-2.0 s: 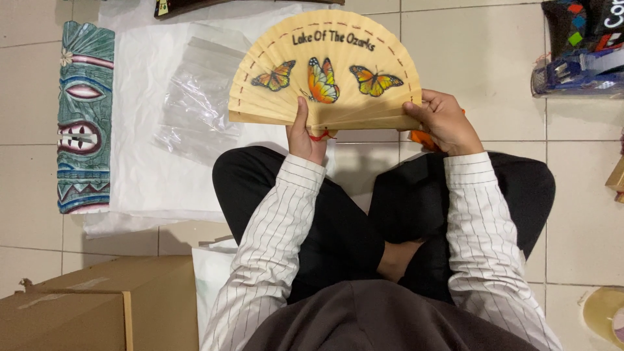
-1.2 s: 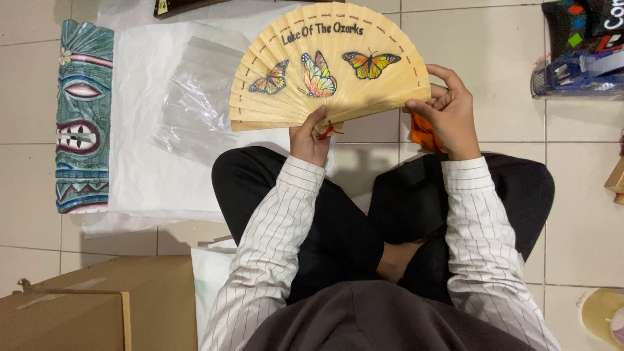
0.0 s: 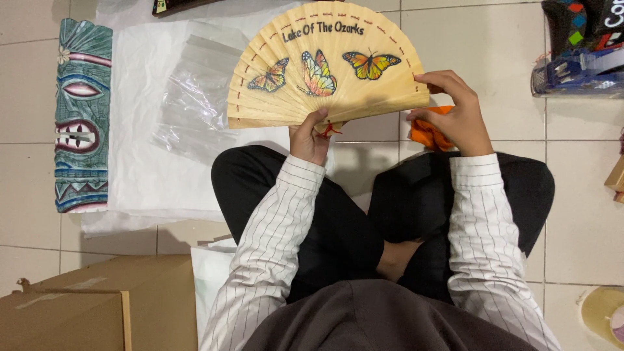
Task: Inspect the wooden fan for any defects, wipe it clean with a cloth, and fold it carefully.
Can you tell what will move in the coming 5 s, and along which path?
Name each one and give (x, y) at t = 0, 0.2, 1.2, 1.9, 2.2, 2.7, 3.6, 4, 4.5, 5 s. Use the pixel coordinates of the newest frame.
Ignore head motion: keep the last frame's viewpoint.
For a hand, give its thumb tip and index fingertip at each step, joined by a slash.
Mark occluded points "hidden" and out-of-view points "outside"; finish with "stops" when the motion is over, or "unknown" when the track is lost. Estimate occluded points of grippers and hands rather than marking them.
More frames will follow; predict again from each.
wooden folding fan with butterflies: (327, 64) (328, 64) (330, 65) (317, 64) (313, 64) (317, 70) (331, 70) (341, 75) (337, 74) (334, 73)
orange cloth: (430, 129) (430, 129) (430, 129) (430, 129) (430, 129) (436, 82) (432, 85) (406, 101) (405, 101) (421, 92)
left hand: (328, 109)/(314, 92) (328, 110)/(315, 92) (332, 111)/(319, 94) (318, 108)/(308, 96) (317, 103)/(306, 87) (329, 107)/(314, 91) (338, 113)/(323, 89) (347, 117)/(335, 95) (343, 114)/(330, 92) (344, 114)/(329, 92)
right hand: (406, 113)/(417, 77) (409, 115)/(419, 77) (412, 108)/(423, 86) (407, 106)/(413, 78) (422, 138)/(437, 94) (442, 93)/(444, 77) (444, 99)/(436, 79) (407, 94)/(398, 96) (410, 94)/(402, 95) (436, 85)/(417, 88)

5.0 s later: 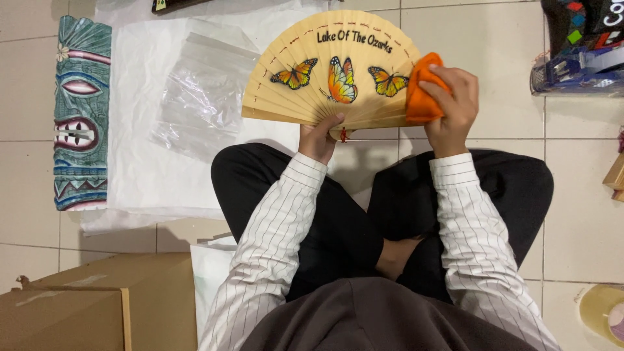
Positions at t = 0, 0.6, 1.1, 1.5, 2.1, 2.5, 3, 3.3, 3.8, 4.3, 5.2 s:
wooden folding fan with butterflies: (335, 71) (353, 85) (348, 79) (351, 83) (377, 96) (375, 94) (370, 91) (363, 87) (317, 69) (330, 65) (337, 68)
orange cloth: (425, 90) (372, 103) (369, 125) (393, 115) (365, 118) (379, 118) (379, 126) (401, 129) (454, 107) (452, 116) (452, 116)
left hand: (344, 112)/(330, 90) (362, 128)/(356, 109) (354, 124)/(346, 104) (356, 125)/(348, 107) (370, 139)/(365, 129) (371, 143)/(371, 140) (368, 138)/(366, 151) (368, 136)/(363, 130) (328, 105)/(309, 91) (328, 107)/(313, 89) (335, 104)/(318, 85)
right hand: (437, 84)/(419, 86) (367, 110)/(361, 97) (373, 129)/(361, 121) (389, 114)/(384, 108) (361, 134)/(353, 110) (368, 135)/(371, 106) (374, 145)/(369, 116) (406, 122)/(392, 116) (424, 115)/(441, 104) (416, 116)/(427, 74) (423, 116)/(435, 72)

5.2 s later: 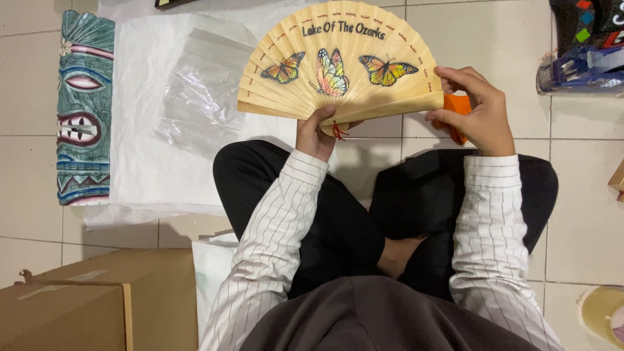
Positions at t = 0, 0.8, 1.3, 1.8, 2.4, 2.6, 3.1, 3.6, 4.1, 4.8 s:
left hand: (338, 101)/(321, 81) (343, 106)/(329, 80) (336, 110)/(325, 83) (338, 109)/(326, 82) (339, 111)/(329, 85) (339, 112)/(331, 87) (339, 112)/(329, 87) (343, 116)/(338, 93) (343, 115)/(337, 92) (342, 113)/(330, 82)
right hand: (426, 114)/(439, 69) (426, 116)/(436, 85) (426, 117)/(435, 89) (428, 111)/(434, 88) (428, 113)/(434, 86) (428, 111)/(433, 89) (427, 115)/(437, 70) (431, 107)/(438, 87) (432, 103)/(438, 85) (435, 91)/(447, 60)

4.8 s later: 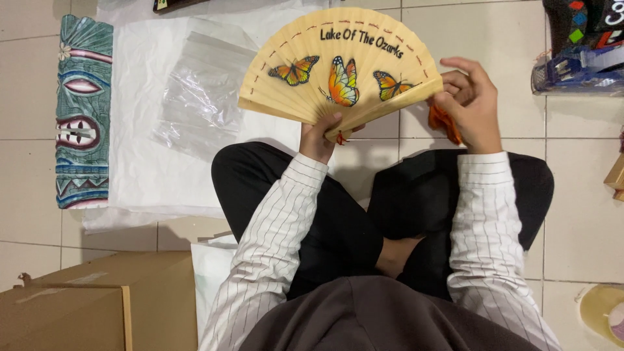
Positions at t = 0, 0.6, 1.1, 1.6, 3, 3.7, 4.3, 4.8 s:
wooden folding fan with butterflies: (340, 68) (347, 72) (352, 76) stops
left hand: (340, 115)/(327, 85) (347, 118)/(337, 95) (351, 120)/(345, 100) (350, 119)/(339, 99) (354, 123)/(349, 107) (353, 122)/(346, 106) stops
right hand: (431, 93)/(442, 63) (435, 79)/(437, 67) (434, 81)/(443, 73) (431, 92)/(441, 78) (441, 85)/(444, 79) (438, 86)/(442, 78) (433, 84)/(439, 76) (440, 77)/(446, 73)

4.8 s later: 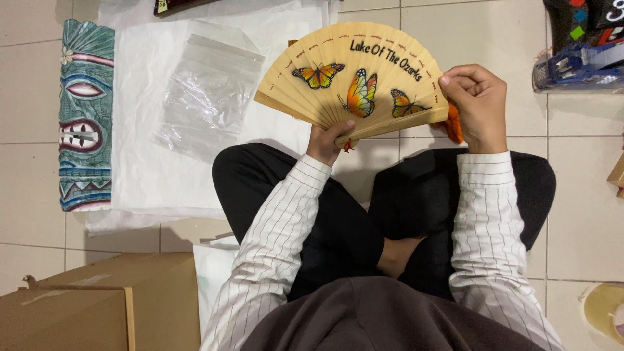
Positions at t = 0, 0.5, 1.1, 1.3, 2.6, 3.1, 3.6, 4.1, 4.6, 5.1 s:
left hand: (354, 123)/(344, 102) (353, 123)/(346, 106) (354, 124)/(348, 109) (354, 124)/(349, 108) (347, 118)/(337, 103) (351, 120)/(341, 100) (349, 120)/(338, 96) (352, 121)/(342, 104) (339, 117)/(327, 98) (342, 119)/(330, 99)
right hand: (439, 76)/(445, 73) (442, 76)/(446, 76) (443, 80)/(444, 73) (443, 78)/(437, 74) (438, 82)/(441, 74) (432, 80)/(441, 74) (430, 87)/(438, 73) (432, 85)/(442, 76) (431, 119)/(430, 79) (430, 111)/(430, 81)

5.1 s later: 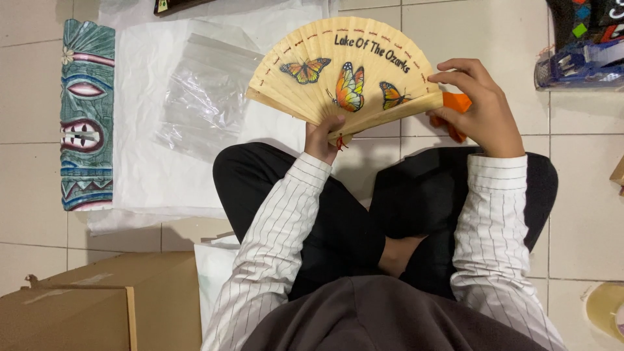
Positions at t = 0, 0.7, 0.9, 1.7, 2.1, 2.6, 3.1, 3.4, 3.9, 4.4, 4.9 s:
right hand: (431, 111)/(431, 80) (424, 103)/(425, 86) (424, 100)/(423, 86) (435, 97)/(437, 80) (437, 95)/(436, 81) (429, 107)/(434, 66) (432, 105)/(430, 71) (434, 98)/(433, 80) (435, 96)/(433, 81) (420, 102)/(419, 87) (412, 99)/(414, 86)

